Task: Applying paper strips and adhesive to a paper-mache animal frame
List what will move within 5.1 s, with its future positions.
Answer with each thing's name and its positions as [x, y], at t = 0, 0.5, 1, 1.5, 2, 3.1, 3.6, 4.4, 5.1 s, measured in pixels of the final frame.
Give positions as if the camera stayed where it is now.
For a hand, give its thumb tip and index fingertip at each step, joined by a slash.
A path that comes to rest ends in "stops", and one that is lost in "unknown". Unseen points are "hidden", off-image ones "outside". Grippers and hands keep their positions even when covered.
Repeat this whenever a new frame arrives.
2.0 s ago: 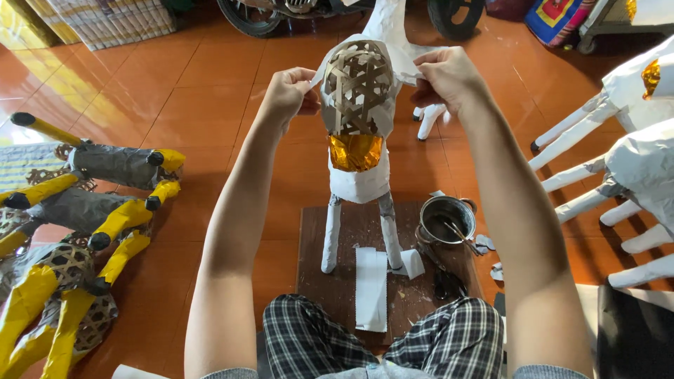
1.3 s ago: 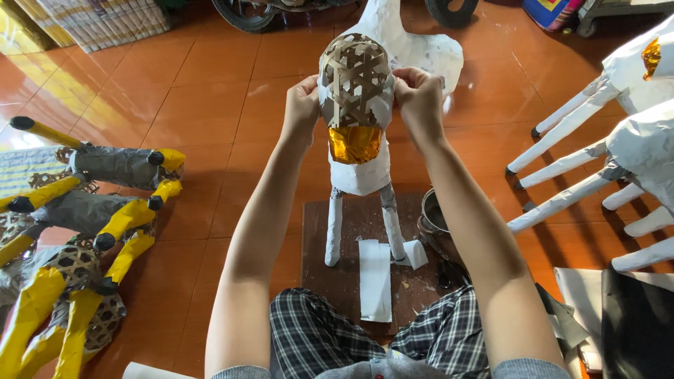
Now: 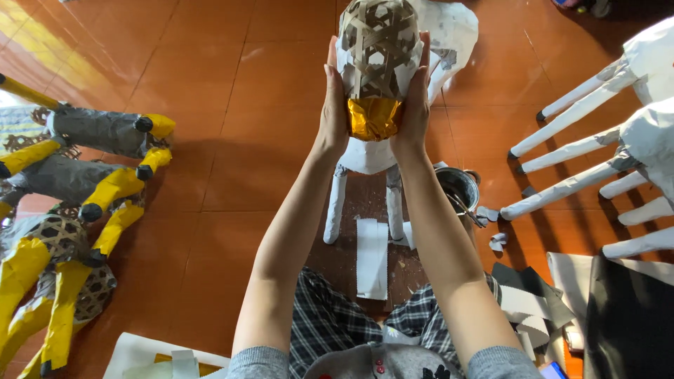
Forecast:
glue brush stick: [463, 208] [463, 208] [462, 199] [440, 214] [442, 229] [372, 298] [379, 256] [451, 220] [453, 210]
white paper strip: [369, 257] [369, 257] [369, 257] [371, 252] [368, 251] [370, 254] [366, 253] [367, 232] [376, 231]
left hand: [325, 68]/[332, 37] [352, 262]/[350, 257] [369, 287]/[356, 281] [368, 273]/[362, 270] [362, 270]/[359, 271] [363, 282]/[360, 283] [362, 275]/[359, 279] [356, 243]/[357, 241] [371, 245]/[365, 225]
right hand: [425, 69]/[427, 33] [411, 255]/[406, 252] [471, 207]/[471, 207] [443, 242]/[446, 230] [446, 252]/[435, 249] [394, 326]/[386, 314] [391, 277]/[387, 264] [457, 249]/[457, 237] [384, 217]/[381, 218]

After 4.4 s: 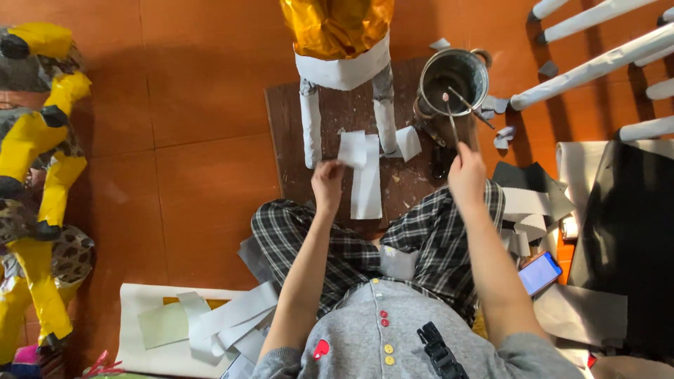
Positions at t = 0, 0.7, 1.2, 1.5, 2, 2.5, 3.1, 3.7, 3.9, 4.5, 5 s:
glue brush stick: [452, 121] [466, 133] [466, 133] [466, 133] [466, 133] [459, 108] [456, 94] [439, 117] [449, 136] [349, 155] [377, 228]
white paper strip: [352, 151] [358, 177] outside outside outside outside hidden hidden hidden hidden hidden
white paper strip: [366, 189] [366, 189] [366, 189] [366, 189] [366, 189] [366, 189] [366, 189] [354, 164] stops
left hand: [341, 166]/[341, 164] [357, 182]/[346, 158] outside outside outside outside [364, 206]/[343, 196] [356, 200]/[350, 199] [358, 197]/[346, 191] [357, 199]/[349, 199] [351, 195]/[348, 199]
right hand: [458, 158]/[459, 144] [370, 164]/[365, 168] unknown

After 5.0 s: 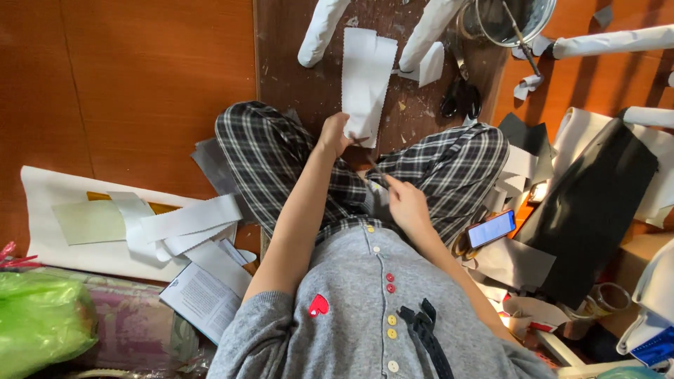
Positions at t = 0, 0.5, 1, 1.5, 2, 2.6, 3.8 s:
glue brush stick: [371, 161] [393, 122] [387, 85] [520, 50] [517, 37] stops
white paper strip: [358, 79] [364, 100] [365, 110] [393, 112] [442, 68] hidden hidden
left hand: [346, 114]/[339, 116] [358, 133]/[360, 134] [360, 135]/[355, 137] [380, 110]/[390, 101] [396, 70]/[415, 84] unknown
right hand: [391, 190]/[384, 178] [411, 166]/[402, 140] [400, 134]/[394, 108] [510, 100]/[521, 79] [466, 92]/[467, 92] unknown

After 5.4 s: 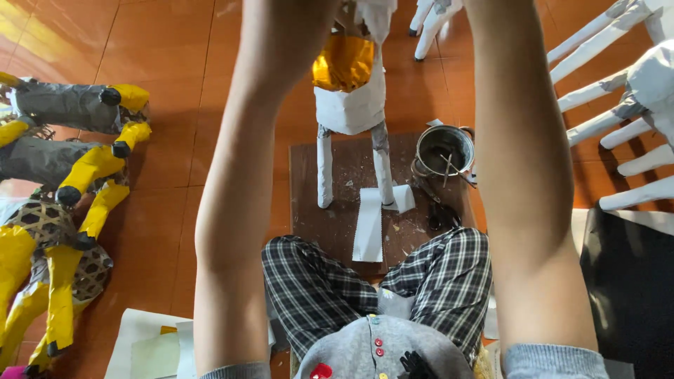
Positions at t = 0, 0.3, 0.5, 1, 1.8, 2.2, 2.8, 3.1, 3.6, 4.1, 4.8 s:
glue brush stick: [448, 168] [448, 168] [448, 168] [448, 168] [425, 166] [432, 177] [358, 198] [374, 243] [380, 258] [388, 262] [387, 223]
white paper strip: [369, 224] [369, 224] [369, 224] [369, 224] [365, 211] [356, 206] [353, 213] [358, 214] [360, 229] [360, 235] [366, 230]

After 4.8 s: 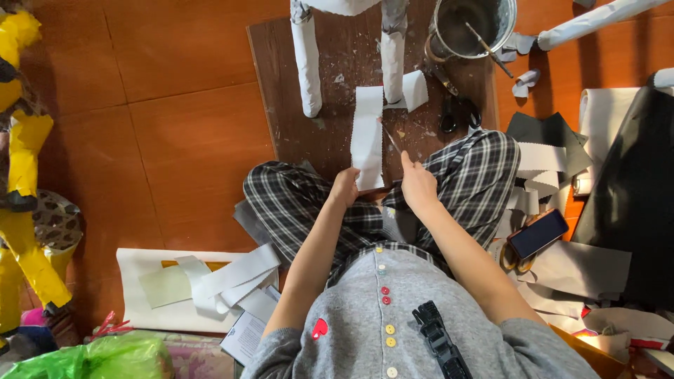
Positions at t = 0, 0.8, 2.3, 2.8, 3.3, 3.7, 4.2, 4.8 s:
glue brush stick: [391, 137] [469, 43] hidden hidden hidden [530, 104] [493, 52] [479, 32]
white paper strip: [366, 149] [371, 116] outside outside outside outside outside outside
left hand: [359, 169]/[356, 170] [352, 123]/[365, 115] outside outside outside unknown
right hand: [411, 177]/[406, 153] [481, 76]/[478, 70] unknown

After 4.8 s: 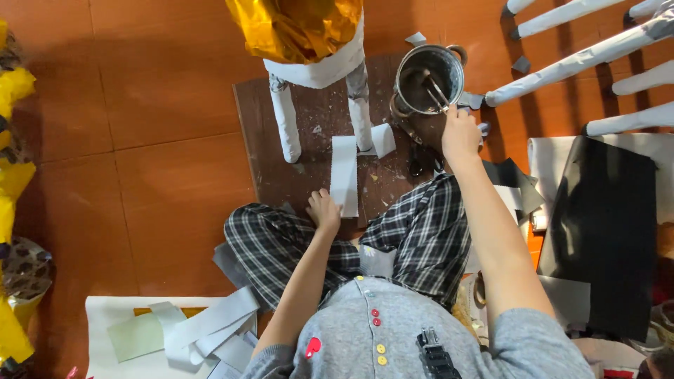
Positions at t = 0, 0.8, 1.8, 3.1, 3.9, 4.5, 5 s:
glue brush stick: [435, 97] [415, 111] [345, 199] [337, 172] [431, 121] [447, 164] [447, 164]
white paper strip: [343, 176] [329, 177] [318, 176] [331, 193] [345, 208] [316, 210] [341, 42]
left hand: [341, 205]/[324, 193] [320, 196]/[319, 201] [337, 201]/[333, 200] [335, 211]/[334, 207] [336, 200]/[342, 190] [309, 201]/[350, 164] [118, 55]/[148, 36]
right hand: [453, 118]/[452, 107] [422, 142]/[408, 143] [366, 222]/[358, 210] [361, 203]/[347, 186] [433, 159]/[438, 144] [351, 176]/[351, 179] [513, 45]/[520, 17]

